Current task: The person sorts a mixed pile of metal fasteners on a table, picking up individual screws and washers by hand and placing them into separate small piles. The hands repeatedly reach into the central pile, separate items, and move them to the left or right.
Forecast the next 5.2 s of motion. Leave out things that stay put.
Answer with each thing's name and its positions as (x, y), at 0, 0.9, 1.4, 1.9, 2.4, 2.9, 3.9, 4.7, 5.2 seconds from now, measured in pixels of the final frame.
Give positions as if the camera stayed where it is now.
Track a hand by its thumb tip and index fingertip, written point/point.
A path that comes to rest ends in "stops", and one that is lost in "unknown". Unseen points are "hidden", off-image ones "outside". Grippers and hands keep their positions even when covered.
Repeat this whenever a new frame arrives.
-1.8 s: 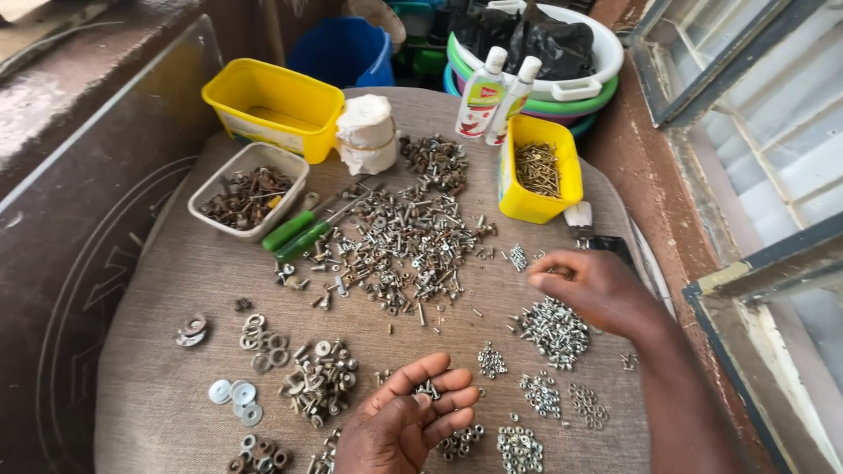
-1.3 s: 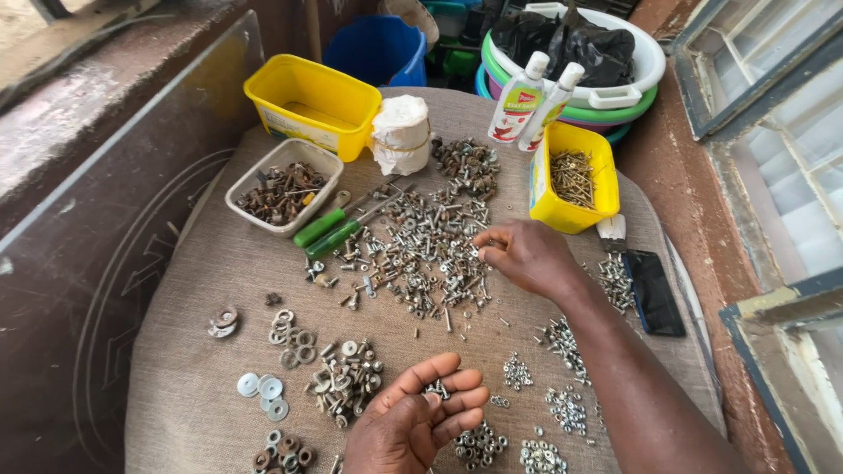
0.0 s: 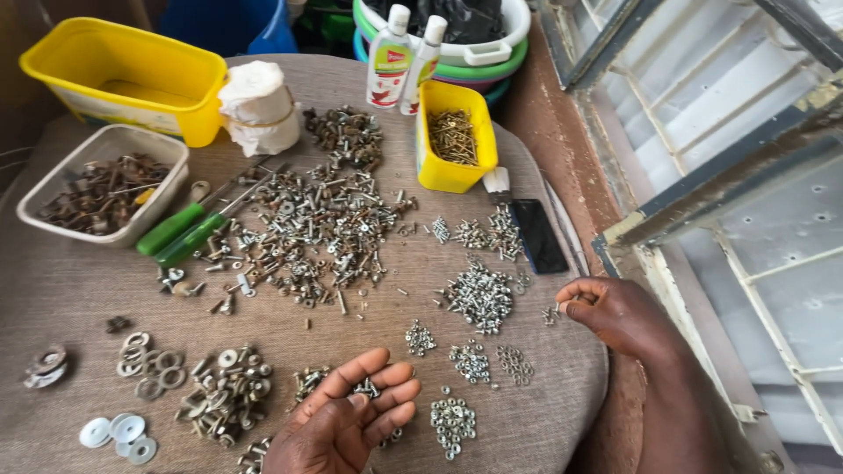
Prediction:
handful of small screws: (365, 388) (360, 390) (355, 393) (340, 393) (350, 393) (353, 394) (356, 393) (355, 394) (353, 401)
few short screws: hidden hidden hidden hidden (393, 249) (336, 264) (348, 256) (388, 232) (402, 237)
left hand: (361, 403)/(383, 359) (358, 404)/(377, 358) (352, 411)/(371, 359) (336, 407)/(358, 356) (347, 409)/(367, 357) (353, 412)/(370, 360) (356, 411)/(373, 361) (357, 406)/(372, 359) (340, 389)/(371, 357)
right hand: (566, 308)/(559, 306) (406, 264)/(405, 261) (388, 254)/(382, 253) (394, 251)/(395, 253) (398, 253)/(393, 251) (339, 264)/(338, 267) (352, 259)/(348, 255) (398, 203)/(364, 207) (390, 220)/(374, 223)

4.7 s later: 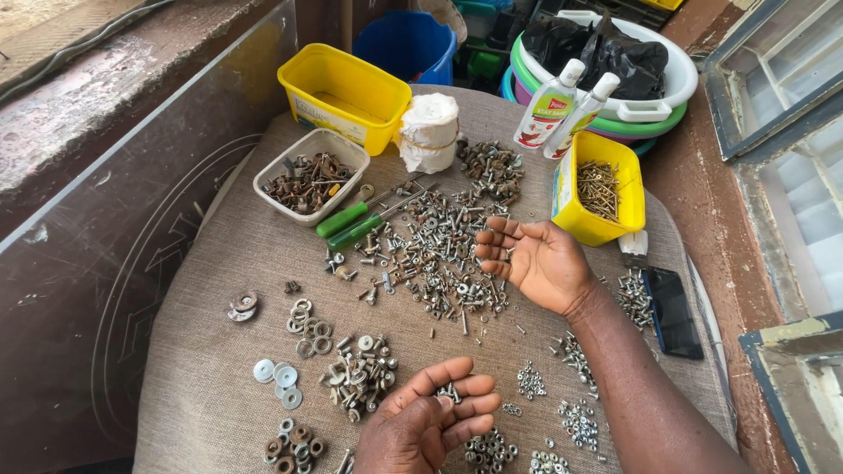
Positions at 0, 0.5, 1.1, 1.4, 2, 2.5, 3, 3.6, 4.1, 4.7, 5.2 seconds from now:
handful of small screws: (448, 394) (447, 399) (444, 391) (440, 388) (439, 390) (416, 352) (372, 321) (384, 337) (390, 340) (399, 348) (402, 353)
few short screws: (507, 253) (518, 260) (520, 271) hidden hidden hidden hidden hidden hidden hidden hidden
left hand: (450, 405)/(468, 367) (441, 383)/(469, 364) (389, 347)/(470, 353) (392, 347)/(458, 343) (419, 366)/(456, 352) (381, 328)/(433, 309) (345, 297)/(389, 278) (357, 315)/(400, 295) (363, 321)/(404, 301) (370, 327)/(415, 311) (378, 334)/(419, 315)
right hand: (525, 227)/(489, 224) (511, 241)/(493, 241) (503, 255)/(488, 256) (458, 333)/(428, 347) (477, 259)/(463, 248) (502, 261)/(491, 258) (494, 275)/(486, 279) (503, 294)/(501, 293) (476, 255)/(456, 248) (446, 256)/(426, 239) (488, 253)/(484, 254)

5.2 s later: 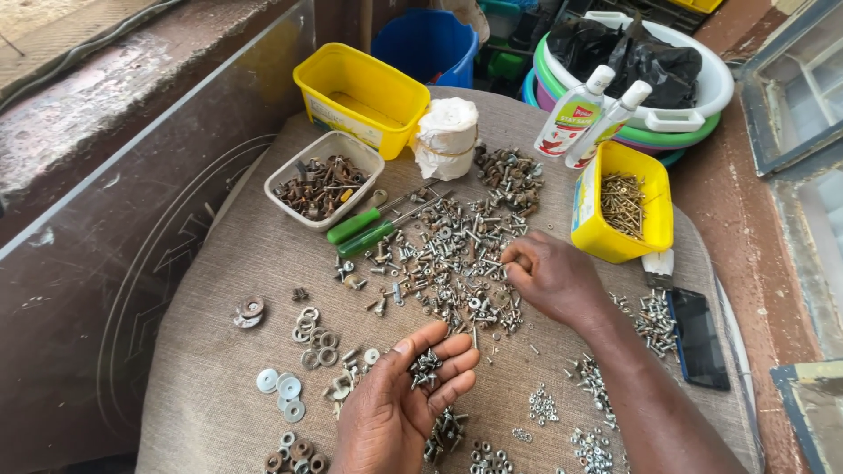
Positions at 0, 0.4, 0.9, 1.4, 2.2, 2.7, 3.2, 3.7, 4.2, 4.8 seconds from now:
handful of small screws: (424, 369) (425, 370) (426, 370) (430, 373) (428, 374) (437, 380) (436, 381) (430, 381) (436, 385) (436, 384)
small silver screws: hidden (493, 262) (487, 245) (508, 253) (477, 267) (496, 267) (488, 248) (539, 266) (611, 296) (607, 292)
left hand: (402, 348)/(443, 329) (403, 348)/(443, 329) (405, 347)/(444, 331) (409, 349)/(448, 334) (408, 352)/(447, 334) (425, 358)/(456, 340) (428, 362)/(454, 338) (425, 367)/(449, 342) (431, 375)/(455, 344) (429, 373)/(455, 344)
right hand: (513, 266)/(509, 267) (499, 265)/(492, 261) (491, 248)/(486, 246) (515, 258)/(494, 246) (478, 272)/(476, 264) (498, 268)/(496, 266) (491, 254)/(488, 252) (546, 268)/(534, 258) (620, 294)/(605, 291) (616, 290)/(599, 286)

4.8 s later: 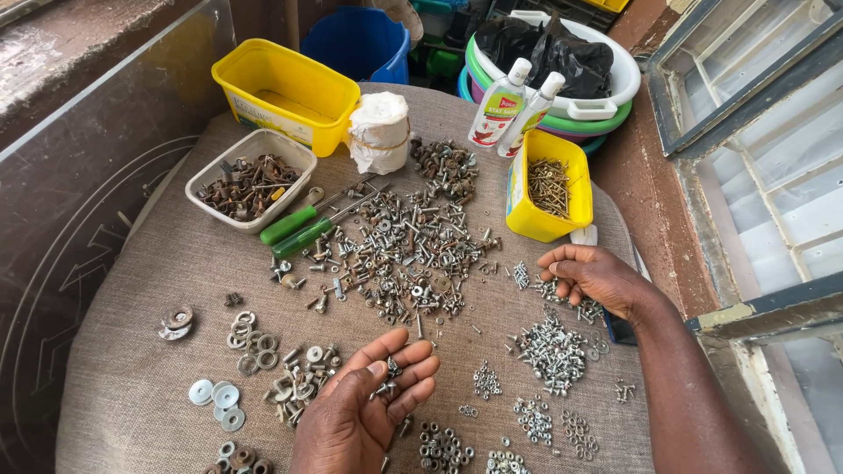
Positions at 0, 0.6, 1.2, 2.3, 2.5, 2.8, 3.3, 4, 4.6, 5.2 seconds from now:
handful of small screws: (387, 378) (387, 378) (388, 379) (401, 385) (404, 385) (409, 388) (415, 390) (415, 392) stops
small silver screws: (547, 273) (567, 255) (542, 269) hidden hidden hidden hidden hidden hidden hidden
left hand: (378, 367)/(404, 336) (378, 368)/(404, 336) (379, 370)/(405, 337) (393, 373)/(415, 343) (396, 377)/(419, 344) (402, 379)/(423, 347) (407, 379)/(429, 347) (408, 382)/(429, 350) (409, 382)/(429, 351) (413, 386)/(432, 356)
right hand: (555, 270)/(540, 268) (572, 257)/(558, 253) (550, 265)/(541, 265) (411, 269)/(398, 258) (428, 269)/(428, 270) (404, 272)/(393, 261) (408, 273)/(401, 274) (400, 282)/(397, 278) (407, 265)/(403, 260) (383, 279)/(381, 276)

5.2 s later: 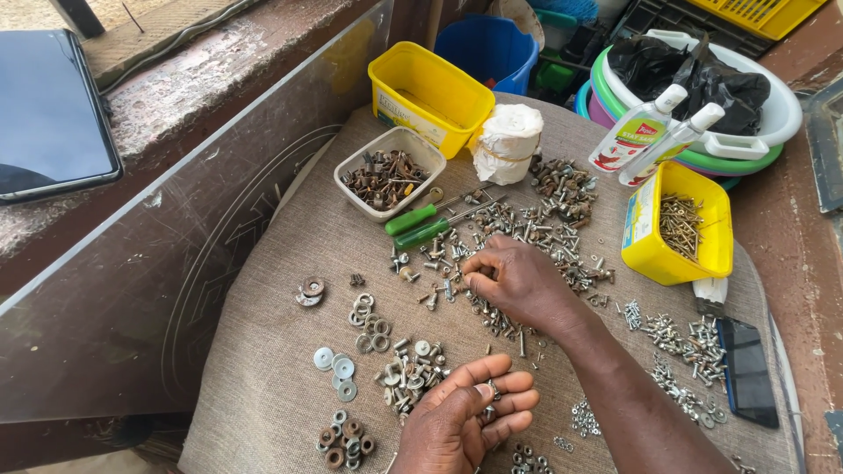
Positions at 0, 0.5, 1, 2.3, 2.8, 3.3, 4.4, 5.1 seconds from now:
handful of small screws: (490, 400) (490, 400) (493, 402) (481, 382) (484, 380) (496, 392) stops
left hand: (487, 389)/(506, 364) (489, 391)/(508, 363) (491, 390)/(510, 365) (452, 346)/(494, 337) (459, 355)/(505, 338) (491, 397)/(514, 361) stops
right hand: (468, 277)/(466, 274) (504, 250)/(489, 233) (467, 291)/(463, 288) (490, 368)/(494, 366) (532, 347)/(493, 345) (492, 251)/(482, 247) (479, 244)/(490, 249) (444, 250)/(441, 243)

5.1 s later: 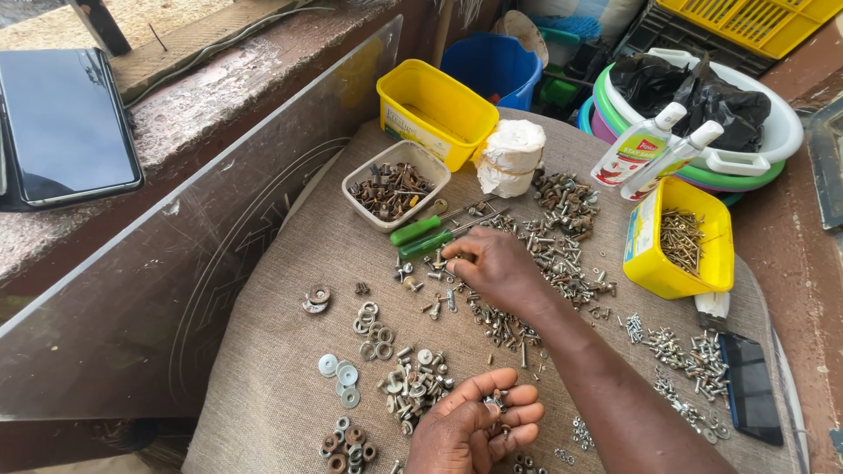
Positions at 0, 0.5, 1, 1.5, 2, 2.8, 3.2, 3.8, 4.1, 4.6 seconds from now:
handful of small screws: (497, 411) (482, 399) (488, 399) (490, 401) (494, 404) (495, 403) (492, 402) (481, 388) (489, 399) (498, 411)
left hand: (493, 418)/(514, 379) (471, 372)/(505, 360) (474, 374)/(503, 363) (484, 384)/(505, 366) (487, 385)/(510, 370) (492, 391)/(509, 367) (488, 391)/(507, 367) (463, 356)/(495, 353) (485, 380)/(508, 366) (493, 393)/(517, 375)
right hand: (449, 265)/(445, 258) (490, 287)/(492, 296) (479, 277)/(474, 272) (450, 245)/(461, 259) (482, 235)/(478, 236) (464, 251)/(462, 256) (475, 251)/(469, 253) (487, 359)/(484, 361) (485, 282)/(475, 277) (475, 287)/(469, 282)

